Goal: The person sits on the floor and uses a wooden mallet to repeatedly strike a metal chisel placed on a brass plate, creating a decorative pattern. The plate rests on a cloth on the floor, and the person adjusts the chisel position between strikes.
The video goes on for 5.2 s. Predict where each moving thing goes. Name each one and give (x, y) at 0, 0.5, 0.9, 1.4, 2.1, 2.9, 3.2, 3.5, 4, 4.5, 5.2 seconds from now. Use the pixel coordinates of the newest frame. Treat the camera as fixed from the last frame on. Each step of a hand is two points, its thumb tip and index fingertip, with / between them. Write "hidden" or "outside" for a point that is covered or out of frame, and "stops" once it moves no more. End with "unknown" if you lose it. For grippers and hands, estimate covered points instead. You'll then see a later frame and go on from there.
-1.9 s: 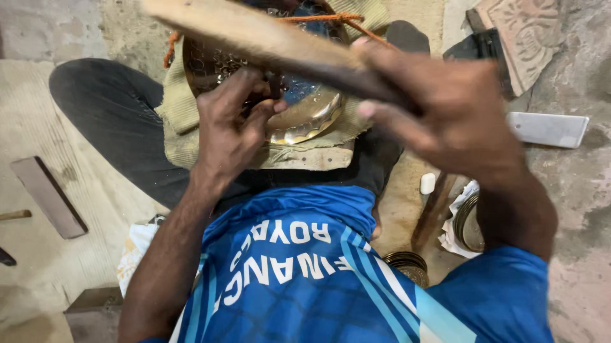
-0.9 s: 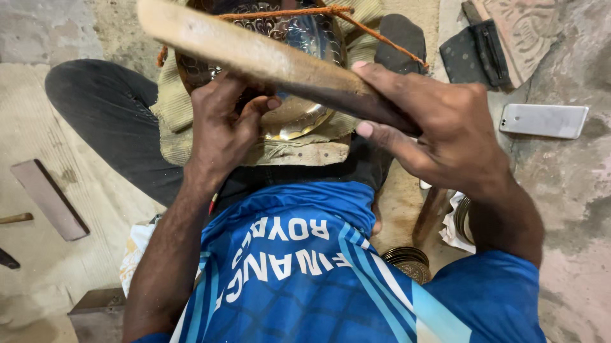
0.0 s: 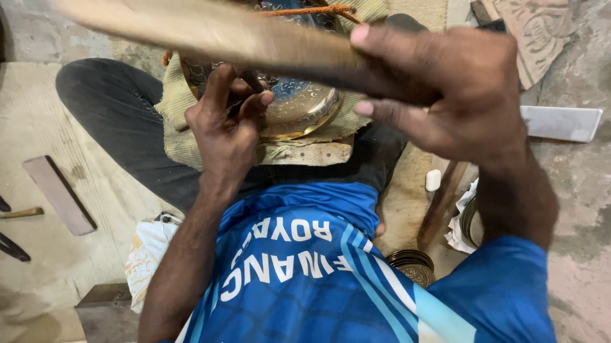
wooden mallet: (258, 46) (303, 107) (407, 97) (419, 135) (410, 218) (350, 179) (298, 225) (273, 190) (261, 180) (241, 201) (214, 203)
metal chisel: (253, 82) (283, 123) (309, 119) (339, 140) hidden hidden hidden hidden hidden hidden hidden
left hand: (265, 90)/(249, 60) (274, 131)/(282, 122) (312, 130)/(316, 110) (336, 147)/(343, 126) (343, 206)/(364, 186) (301, 162)/(317, 163) (277, 186)/(285, 184) (264, 176)/(269, 168) (252, 167)/(255, 155) (239, 186)/(246, 186) (233, 183)/(228, 184)
right hand: (369, 114)/(370, 43) (367, 144)/(358, 93) (396, 154)/(397, 102) (459, 180)/(468, 136) (471, 254)/(475, 212) (432, 213)/(448, 160) (366, 248)/(363, 215) (364, 228)/(367, 192) (343, 220)/(338, 177) (340, 235)/(333, 190) (300, 240)/(287, 199)

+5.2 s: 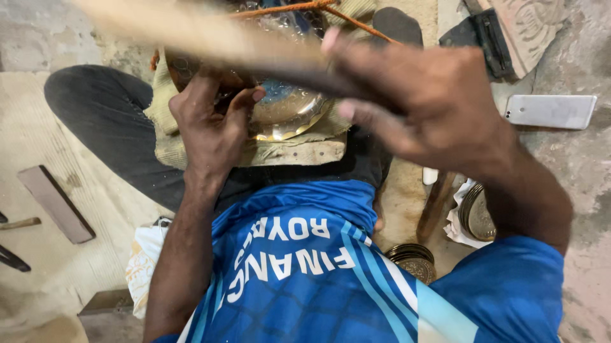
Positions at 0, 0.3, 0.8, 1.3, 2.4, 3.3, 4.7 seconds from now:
wooden mallet: (243, 46) (276, 60) (246, 51) (215, 54) (197, 94) (143, 81) (163, 105)
metal chisel: hidden (227, 81) (219, 85) (216, 83) hidden hidden (149, 106)
left hand: (253, 80)/(249, 75) (238, 91)/(231, 63) (227, 93)/(216, 69) (221, 93)/(216, 78) (205, 108)/(212, 92) (184, 97)/(179, 92) (152, 112)/(144, 96)
right hand: (343, 104)/(331, 33) (331, 128)/(351, 55) (305, 108)/(305, 35) (297, 118)/(290, 57) (279, 141)/(265, 84) (245, 137)/(236, 81) (206, 144)/(199, 105)

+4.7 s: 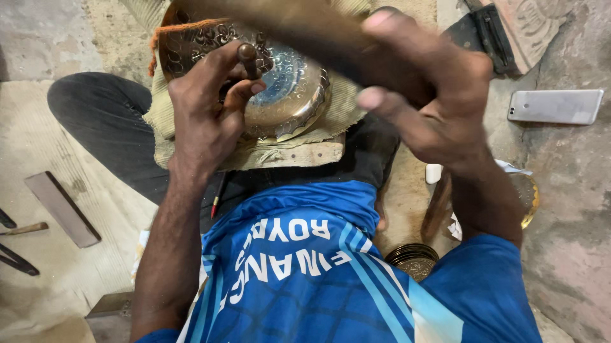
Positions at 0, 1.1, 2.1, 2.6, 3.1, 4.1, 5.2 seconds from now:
wooden mallet: (315, 36) (332, 72) (293, 135) (253, 163) hidden hidden outside
metal chisel: (249, 63) (266, 87) (142, 149) (82, 178) hidden outside outside
large patterned brass plate: (246, 60) (246, 60) (246, 60) (182, 166) outside stops
left hand: (248, 73)/(249, 47) (251, 96)/(266, 71) (267, 136)/(273, 128) (103, 191)/(79, 177) unknown
right hand: (352, 96)/(378, 28) (373, 129)/(392, 65) (379, 193)/(391, 145) (265, 224)/(293, 182) unknown

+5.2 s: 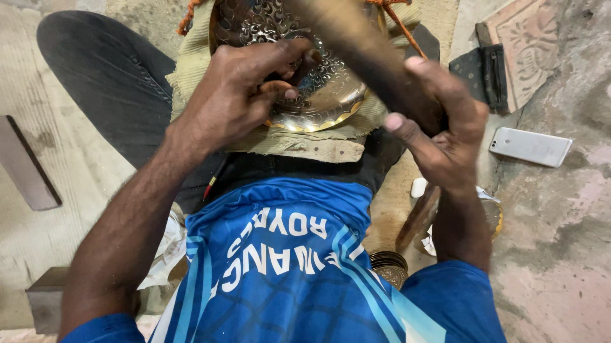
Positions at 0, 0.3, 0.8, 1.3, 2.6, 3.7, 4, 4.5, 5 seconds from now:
wooden mallet: (368, 52) (358, 40) (381, 19) outside outside outside outside outside outside
metal chisel: (305, 69) (309, 57) (321, 32) (321, 13) outside outside outside outside outside
left hand: (292, 84)/(309, 45) (294, 65)/(316, 46) (314, 50)/(330, 9) (307, 29)/outside (337, 1)/outside outside outside outside outside
right hand: (384, 123)/(411, 74) (387, 108)/(413, 56) (402, 83)/(433, 31) (402, 27)/outside (432, 19)/outside outside outside (411, 13)/outside (415, 15)/outside

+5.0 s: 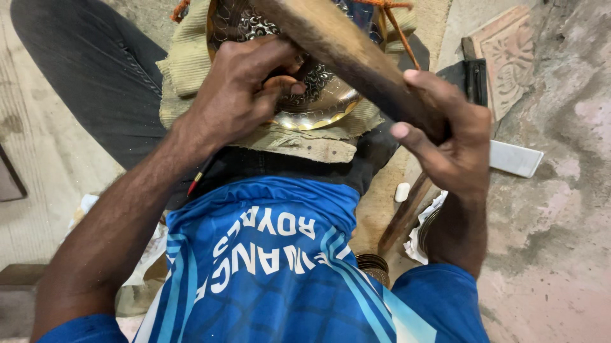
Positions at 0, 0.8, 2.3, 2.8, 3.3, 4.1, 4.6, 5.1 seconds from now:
wooden mallet: (348, 55) (364, 37) (428, 4) outside (410, 2) outside outside outside
metal chisel: (305, 69) (316, 57) (319, 15) (322, 9) (328, 3) (326, 8) outside outside
left hand: (292, 66)/(311, 58) (295, 57)/(323, 48) (288, 22)/outside (297, 16)/outside (310, 9)/outside (308, 15)/outside (302, 3)/outside (295, 2)/outside
right hand: (401, 125)/(429, 79) (396, 106)/(423, 62) (396, 69)/(431, 18) (389, 59)/(411, 21) (398, 68)/(430, 31) (399, 54)/(423, 21) (403, 49)/(435, 8) (393, 30)/outside

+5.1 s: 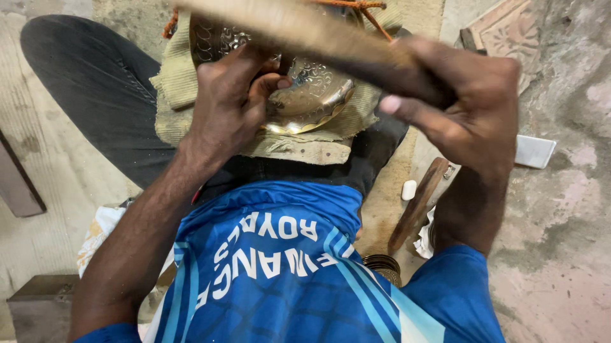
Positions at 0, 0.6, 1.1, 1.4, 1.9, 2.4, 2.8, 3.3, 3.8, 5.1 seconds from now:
wooden mallet: (320, 43) (399, 56) (417, 72) (338, 72) (370, 80) (431, 92) (382, 94) (378, 92) (535, 71) (529, 26)
metal chisel: (284, 65) (288, 64) (295, 73) (294, 87) (302, 85) (306, 89) (306, 95) (301, 98) (49, 32) (276, 80)
left hand: (270, 68)/(284, 48) (270, 71)/(287, 40) (282, 83)/(295, 53) (284, 87)/(298, 78) (272, 93)/(308, 63) (273, 100)/(307, 72) (278, 102)/(310, 76) (266, 106)/(302, 79) (87, 60)/(18, 14) (294, 125)/(286, 63)
right hand: (379, 101)/(394, 49) (393, 111)/(410, 65) (400, 129)/(429, 76) (394, 146)/(415, 102) (391, 154)/(417, 107) (405, 155)/(428, 114) (397, 162)/(422, 114) (389, 171)/(416, 131) (397, 181)/(436, 143) (415, 125)/(452, 114)

